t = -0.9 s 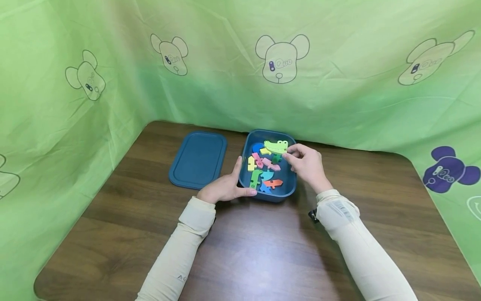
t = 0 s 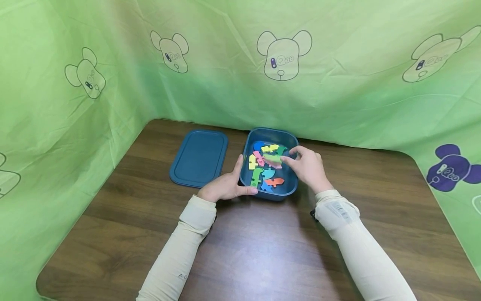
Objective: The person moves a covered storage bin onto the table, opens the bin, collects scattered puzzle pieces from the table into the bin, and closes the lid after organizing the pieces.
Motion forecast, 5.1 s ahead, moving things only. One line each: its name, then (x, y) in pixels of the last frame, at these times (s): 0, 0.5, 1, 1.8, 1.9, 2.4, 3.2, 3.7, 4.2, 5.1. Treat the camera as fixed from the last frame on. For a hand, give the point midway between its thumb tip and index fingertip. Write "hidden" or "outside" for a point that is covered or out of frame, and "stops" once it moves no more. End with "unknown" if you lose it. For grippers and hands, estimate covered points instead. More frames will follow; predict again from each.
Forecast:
blue plastic bin lid: (199, 158) (199, 158) (199, 158) (199, 158) (199, 158) (203, 159) (202, 149) (217, 142) (249, 148) (274, 158)
left hand: (261, 171) (261, 171) (255, 171) (194, 165) (192, 167) (197, 169) (194, 172) (210, 169) (240, 175) (266, 183)
right hand: (298, 154) (304, 157) (295, 159) (223, 186) (222, 185) (216, 180) (221, 169) (237, 166) (269, 176) (295, 188)

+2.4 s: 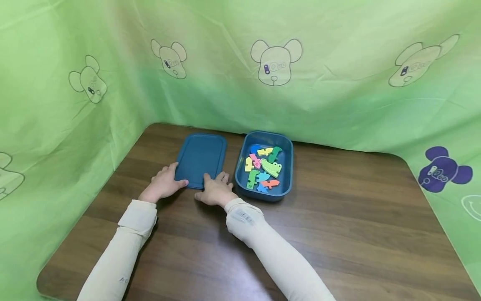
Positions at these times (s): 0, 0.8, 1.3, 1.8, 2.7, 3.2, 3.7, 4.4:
blue plastic bin lid: (201, 161) (199, 151) (213, 143) (244, 150) (268, 159) stops
left hand: (194, 171) (192, 174) (206, 170) (235, 176) (261, 184) (261, 187) (260, 185) (273, 162)
right hand: (213, 182) (217, 171) (232, 167) (263, 177) (289, 188) (289, 193) (289, 190) (283, 163)

